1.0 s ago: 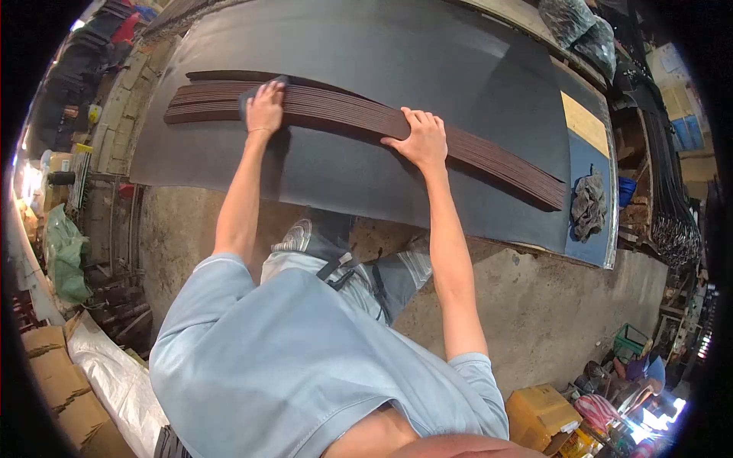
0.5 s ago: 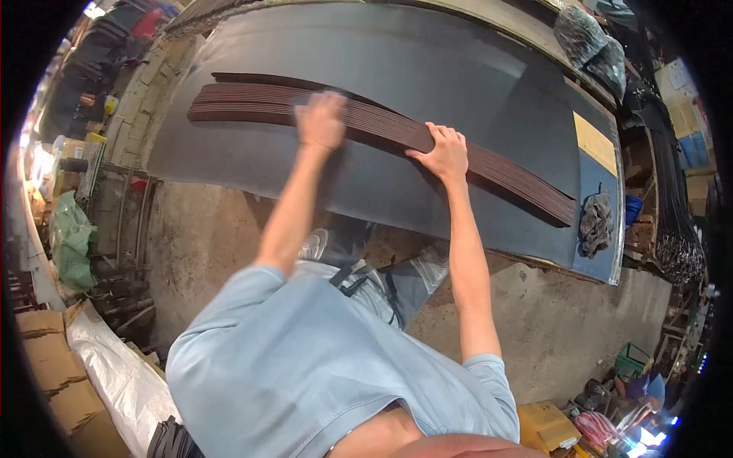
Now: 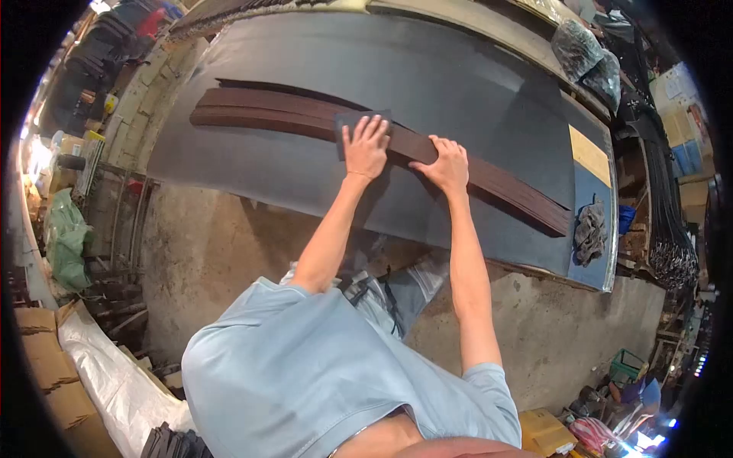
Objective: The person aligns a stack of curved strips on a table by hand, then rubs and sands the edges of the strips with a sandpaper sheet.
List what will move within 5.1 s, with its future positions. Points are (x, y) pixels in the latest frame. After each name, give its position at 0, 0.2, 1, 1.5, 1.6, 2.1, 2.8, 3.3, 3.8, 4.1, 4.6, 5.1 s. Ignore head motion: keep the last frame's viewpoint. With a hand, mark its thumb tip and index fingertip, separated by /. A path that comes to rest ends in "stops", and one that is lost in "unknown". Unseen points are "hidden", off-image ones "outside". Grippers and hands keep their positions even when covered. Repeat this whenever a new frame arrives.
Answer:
stack of long brown strips: (396, 140) (386, 137) (379, 135) (372, 138) (371, 137) (369, 135) (364, 136) (364, 135) (387, 137) stops
dark square sandpaper sheet: (362, 133) (313, 115) (357, 189) (357, 189) (357, 189) (357, 189) (357, 189) (357, 189) (357, 189) (357, 189) (357, 189) (360, 196)
left hand: (385, 137)/(384, 122) (332, 117)/(335, 106) (369, 125)/(367, 92) (354, 151)/(359, 116) (352, 150)/(353, 112) (327, 141)/(320, 105) (231, 136)/(226, 106) (346, 149)/(356, 106) (382, 150)/(381, 107) (381, 157)/(383, 120) (381, 159)/(371, 118) (375, 234)/(387, 194)
right hand: (413, 162)/(433, 133) (410, 165)/(431, 137) (412, 165)/(423, 132) (381, 155)/(402, 122) (381, 155)/(403, 123) (387, 159)/(409, 128) (412, 166)/(438, 142) (413, 166)/(437, 136) (395, 156)/(420, 124) (393, 159)/(416, 130) (395, 157)/(411, 127) (394, 156)/(410, 126)

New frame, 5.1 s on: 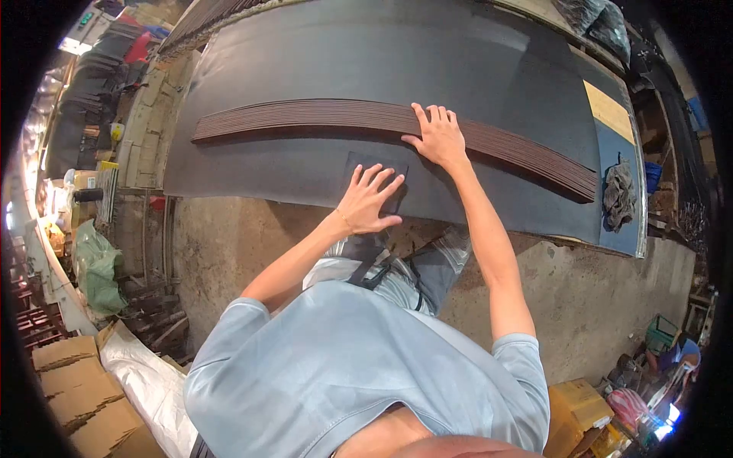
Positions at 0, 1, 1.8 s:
dark square sandpaper sheet: (374, 181) (391, 119) (358, 119)
left hand: (395, 218)/(402, 176) (404, 134)/(412, 110) (376, 127)/(379, 111)
right hand: (404, 135)/(416, 102) (409, 138)/(425, 95) (403, 141)/(431, 90)

